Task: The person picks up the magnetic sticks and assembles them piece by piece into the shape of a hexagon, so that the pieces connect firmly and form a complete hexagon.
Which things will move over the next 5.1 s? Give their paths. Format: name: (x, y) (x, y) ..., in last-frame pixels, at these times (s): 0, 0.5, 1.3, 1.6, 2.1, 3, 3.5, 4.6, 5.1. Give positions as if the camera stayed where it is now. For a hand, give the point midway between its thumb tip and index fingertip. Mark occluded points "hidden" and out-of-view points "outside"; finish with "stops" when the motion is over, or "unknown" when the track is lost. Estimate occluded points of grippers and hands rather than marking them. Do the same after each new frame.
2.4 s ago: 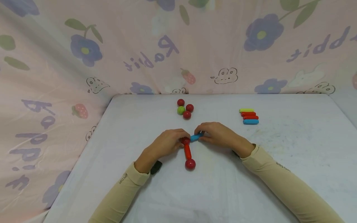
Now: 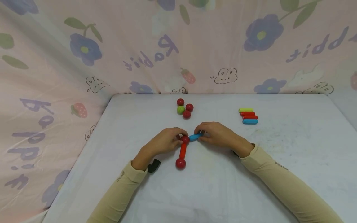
red magnetic ball: (189, 108) (189, 108) (190, 107) (190, 109) (193, 110) (195, 111) (197, 111) (201, 117) (201, 121)
right hand: (198, 139) (199, 133) (194, 110) (192, 111) (194, 111) (196, 112) (199, 112) (202, 118) (202, 123)

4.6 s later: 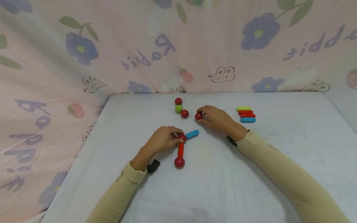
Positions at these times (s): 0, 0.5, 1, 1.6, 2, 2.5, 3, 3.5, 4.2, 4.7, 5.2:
red magnetic ball: (180, 162) (179, 163) (180, 163) (181, 163) (180, 163) (180, 163) (182, 164) (183, 163) (184, 164) (188, 163) (189, 162)
red magnetic ball: (199, 116) (199, 120) (200, 124) (201, 128) (202, 129) (202, 129) (201, 129) (201, 128) stops
right hand: (200, 118) (200, 122) (201, 125) (202, 129) (203, 130) (207, 130) (232, 126) (250, 123) (252, 127) stops

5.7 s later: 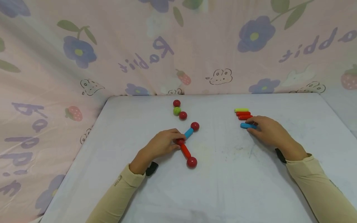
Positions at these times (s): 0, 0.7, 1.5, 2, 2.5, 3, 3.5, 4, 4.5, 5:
red magnetic ball: (192, 162) (190, 163) (190, 163) (192, 163) (192, 163) (192, 163) (193, 162) (195, 162) (200, 166) (205, 164)
red magnetic stick: (186, 151) (184, 151) (185, 152) (185, 151) (186, 151) (186, 152) (186, 151) (187, 152) (192, 156) (195, 155)
red magnetic ball: (180, 141) (180, 141) (180, 141) (180, 141) (180, 141) (181, 141) (181, 141) (181, 142) (186, 145) (186, 146)
blue magnetic stick: (248, 126) (248, 126) (244, 126) (240, 128) (230, 128) (220, 130) (213, 130) (211, 129) stops
right hand: (250, 127) (251, 127) (246, 127) (243, 129) (232, 131) (221, 132) (214, 132) stops

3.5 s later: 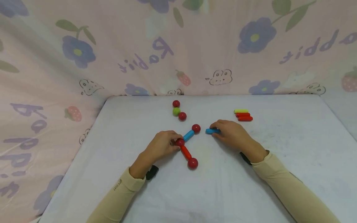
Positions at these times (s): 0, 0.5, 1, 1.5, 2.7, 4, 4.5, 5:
red magnetic ball: (192, 164) (194, 164) (200, 167) (204, 165) (208, 160) (211, 164) (211, 160) (210, 160)
red magnetic stick: (186, 152) (187, 153) (192, 157) (194, 156) (196, 155) (198, 159) stops
red magnetic ball: (180, 142) (180, 143) (185, 146) (185, 147) (185, 148) (186, 155) (184, 159) (184, 160)
blue magnetic stick: (189, 136) (189, 136) (192, 138) (192, 138) (191, 139) (188, 143) (182, 147) (181, 148)
red magnetic ball: (196, 129) (196, 129) (198, 131) (198, 130) (195, 130) (188, 132) (180, 137) (178, 137)
blue magnetic stick: (213, 131) (211, 130) (209, 132) (209, 132) (206, 132) (199, 132) (189, 133) (188, 133)
left hand: (183, 145) (183, 145) (188, 149) (189, 150) (188, 151) (190, 148) (184, 140) (180, 139)
right hand: (214, 133) (213, 132) (211, 134) (211, 134) (214, 134) (212, 135) (211, 135) (197, 125)

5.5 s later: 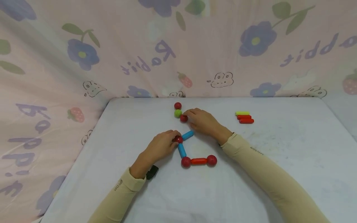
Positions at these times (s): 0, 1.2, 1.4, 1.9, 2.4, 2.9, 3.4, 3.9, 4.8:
red magnetic ball: (184, 118) (189, 120) (189, 119) (193, 121) (195, 123) (198, 126) (197, 128) stops
right hand: (188, 120) (190, 120) (190, 120) (194, 121) (196, 125) (199, 128) (198, 131) (198, 130) (248, 127)

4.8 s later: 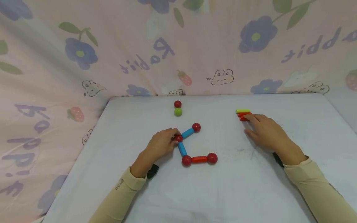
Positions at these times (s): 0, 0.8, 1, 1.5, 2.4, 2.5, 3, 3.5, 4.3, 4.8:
red magnetic ball: (212, 159) (214, 157) (214, 158) (215, 157) (218, 149) stops
red magnetic stick: (199, 160) (201, 159) (201, 160) (202, 160) (207, 154) stops
red magnetic ball: (186, 161) (188, 161) (189, 161) (190, 161) (196, 160) stops
red magnetic stick: (246, 119) (250, 125) (250, 126) (250, 125) (251, 125) (250, 125) (244, 123) (233, 123) (220, 121) (211, 123)
right hand: (249, 125) (253, 127) (253, 127) (253, 127) (253, 128) (252, 128) (246, 125) (235, 125) (221, 123) (213, 124)

